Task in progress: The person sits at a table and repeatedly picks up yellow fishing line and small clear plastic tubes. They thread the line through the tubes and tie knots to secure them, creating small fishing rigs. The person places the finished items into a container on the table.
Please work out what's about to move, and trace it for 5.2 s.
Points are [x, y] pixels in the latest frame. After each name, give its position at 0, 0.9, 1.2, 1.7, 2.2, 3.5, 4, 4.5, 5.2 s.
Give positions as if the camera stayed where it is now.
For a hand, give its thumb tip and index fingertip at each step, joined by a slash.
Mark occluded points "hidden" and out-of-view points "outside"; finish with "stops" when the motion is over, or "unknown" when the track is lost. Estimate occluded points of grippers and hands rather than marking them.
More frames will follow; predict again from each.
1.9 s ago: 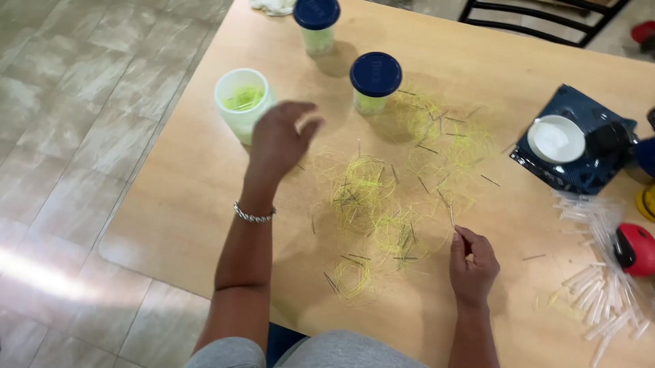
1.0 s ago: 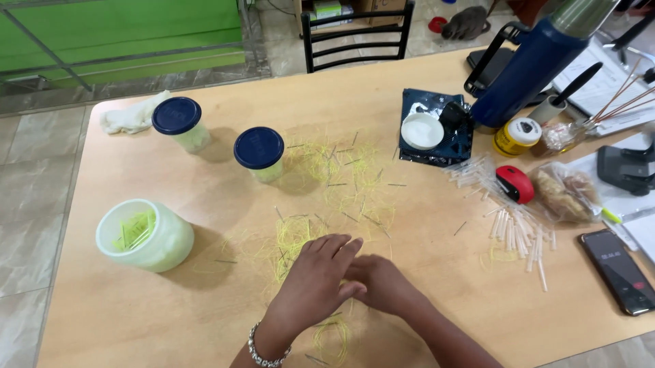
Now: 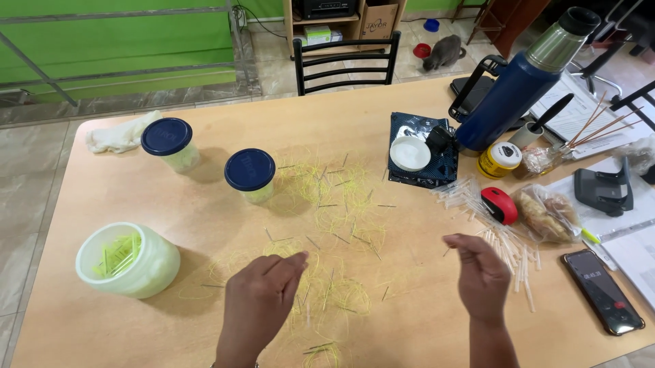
yellow fishing line with metal pins: [377, 252] [447, 275] [382, 349] [622, 339] [582, 305] [416, 282] hidden hidden [368, 311]
left hand: [302, 265]/[303, 261] [330, 290]/[312, 236] [413, 351]/[393, 348] [332, 260]/[320, 280] [310, 260]/[293, 238] [319, 267]/[322, 264] unknown
right hand: [458, 245]/[451, 240] [455, 249]/[456, 238] [401, 327]/[385, 330] outside [621, 282]/[620, 282] [515, 295]/[498, 290] [546, 294]/[540, 291] [504, 250]/[504, 248] [387, 309]/[376, 303]

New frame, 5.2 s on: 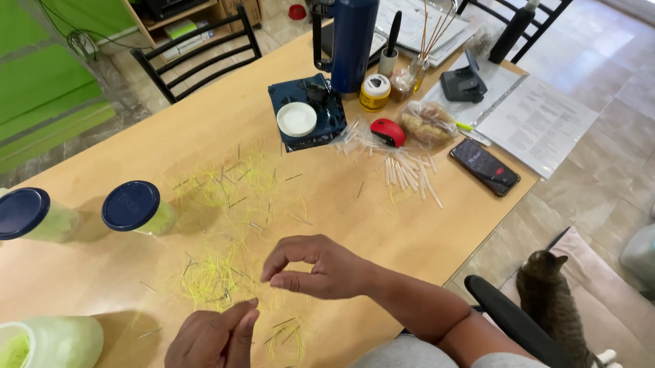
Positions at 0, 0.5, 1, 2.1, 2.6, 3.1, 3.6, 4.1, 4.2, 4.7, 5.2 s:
yellow fishing line with metal pins: [260, 290] [268, 286] [293, 249] [320, 245] [368, 204] [389, 189] [293, 291] [287, 270] [286, 269] [275, 269] [274, 261]
left hand: [252, 310]/[252, 304] [235, 328]/[240, 318] [185, 338]/[183, 328] [329, 304]/[293, 245] [265, 291]/[273, 292] [234, 305]/[243, 311] [252, 305]/[259, 307] [288, 281]/[291, 272] [286, 279]/[290, 269] [275, 276]/[279, 260] [271, 268]/[274, 278]
right hand: [273, 280]/[266, 279] [301, 255]/[293, 254] [393, 174]/[386, 170] [334, 219]/[325, 224] [387, 169]/[381, 170] [422, 153]/[421, 157] [348, 252]/[327, 236] [290, 270]/[287, 265] [289, 269]/[285, 264] [283, 267]/[277, 263] [298, 273]/[292, 280]

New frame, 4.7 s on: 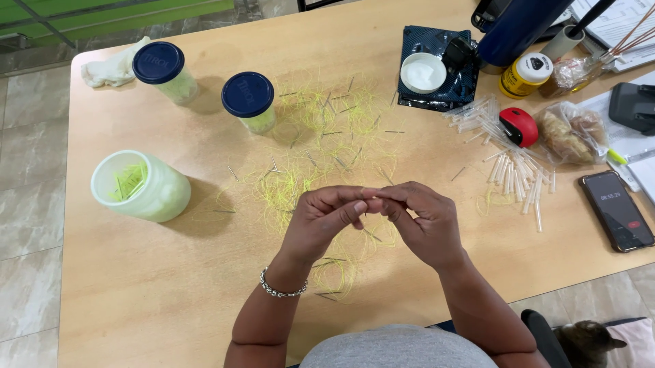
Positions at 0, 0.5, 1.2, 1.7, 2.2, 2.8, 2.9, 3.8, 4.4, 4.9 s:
yellow fishing line with metal pins: [368, 198] [370, 190] [285, 144] [354, 172] [366, 187] [354, 184] [348, 178] [314, 144] [367, 188] [358, 187]
left hand: [366, 205]/[374, 191] [368, 195]/[367, 205] [281, 149]/[286, 142] [347, 181]/[355, 174] [357, 198]/[366, 192] [357, 200]/[358, 169] [353, 193]/[350, 161] [317, 159]/[318, 148] [363, 208]/[369, 189] [362, 208]/[366, 191]
right hand: [378, 199]/[374, 193] [386, 212]/[377, 216] [617, 192]/[631, 161] [374, 189]/[370, 167] [374, 180]/[370, 179] [365, 193]/[356, 192] [367, 198]/[358, 200] [654, 217]/outside [375, 183]/[371, 181] [370, 195]/[368, 196]

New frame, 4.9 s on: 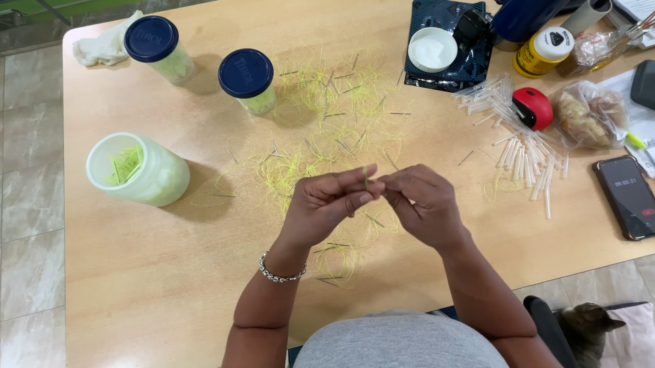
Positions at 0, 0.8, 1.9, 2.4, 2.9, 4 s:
yellow fishing line with metal pins: [366, 178] [354, 142] [382, 196] [370, 175] [373, 160] [385, 197]
left hand: [370, 200]/[374, 181] [347, 151]/[355, 143] [380, 216]/[390, 194] [370, 190]/[371, 162] [361, 170]/[377, 161] [381, 216]/[393, 193]
right hand: [379, 186]/[377, 187] [497, 207]/[494, 223] [389, 176]/[387, 177] [377, 186]/[376, 188] [451, 193]/[443, 190] [397, 173]/[395, 171]

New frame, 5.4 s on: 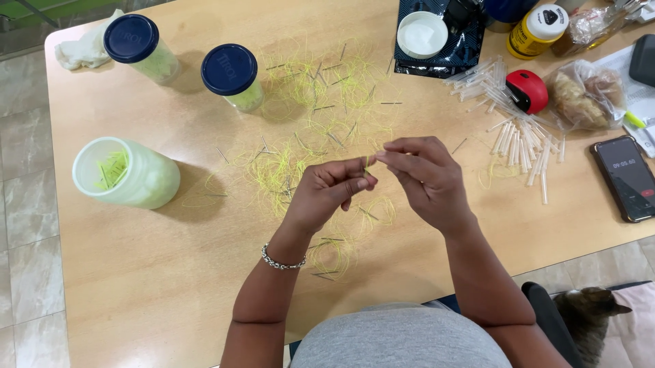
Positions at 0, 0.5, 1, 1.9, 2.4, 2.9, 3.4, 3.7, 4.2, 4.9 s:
yellow fishing line with metal pins: [366, 167] [375, 188] [372, 186] [380, 165] [392, 208] [415, 203] [423, 196] [427, 197] [406, 162] [457, 131]
left hand: [366, 183]/[370, 158] [372, 205]/[382, 182] [369, 204]/[378, 181] [370, 174]/[386, 164] [394, 220]/[393, 202] [414, 213]/[408, 182] [416, 198]/[416, 191] [416, 196]/[418, 196] [406, 165]/[409, 167] [453, 132]/[449, 132]
right hand: [389, 161]/[382, 155] [383, 163]/[379, 166] [382, 169]/[375, 169] [388, 170]/[386, 176] [405, 218]/[399, 209] [424, 200]/[423, 199] [433, 194]/[433, 196] [421, 208]/[429, 188] [413, 171]/[412, 161] [466, 130]/[461, 131]

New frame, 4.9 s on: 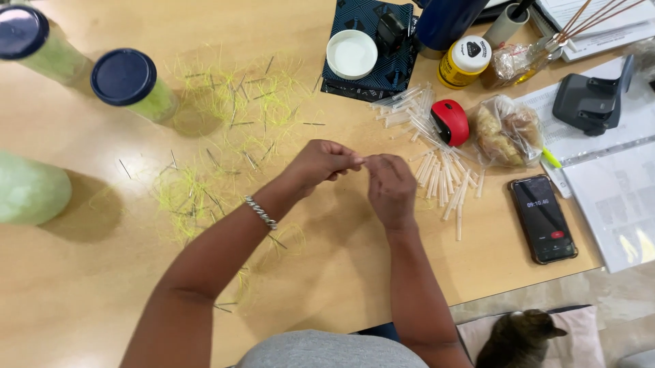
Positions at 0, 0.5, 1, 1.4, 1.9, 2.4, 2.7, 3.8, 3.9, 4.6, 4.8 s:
yellow fishing line with metal pins: [363, 160] [440, 145] [435, 142] [432, 141] [393, 155] [305, 198] [287, 228] [261, 261] [259, 265] [268, 257] [264, 262]
small clear plastic tube: hidden hidden hidden [410, 136] [356, 145] [299, 207] [271, 237] [243, 249] [243, 252] [264, 256] [263, 257]
left hand: [358, 161]/[359, 160] [397, 138]/[396, 137] [392, 156]/[389, 158] [393, 150]/[396, 148] [344, 156]/[357, 144] [298, 239]/[303, 231] [260, 242]/[270, 236] [262, 259]/[263, 257] [256, 259]/[267, 245] [261, 257]/[270, 243] [261, 257]/[269, 244]
right hand: [370, 160]/[365, 160] [444, 143]/[444, 145] [440, 142]/[439, 142] [441, 141]/[440, 142] [402, 148]/[399, 148] [304, 196]/[304, 198] [287, 225]/[287, 227] [261, 265]/[260, 264] [263, 264]/[263, 263] [271, 261]/[271, 259] [270, 261]/[269, 261]

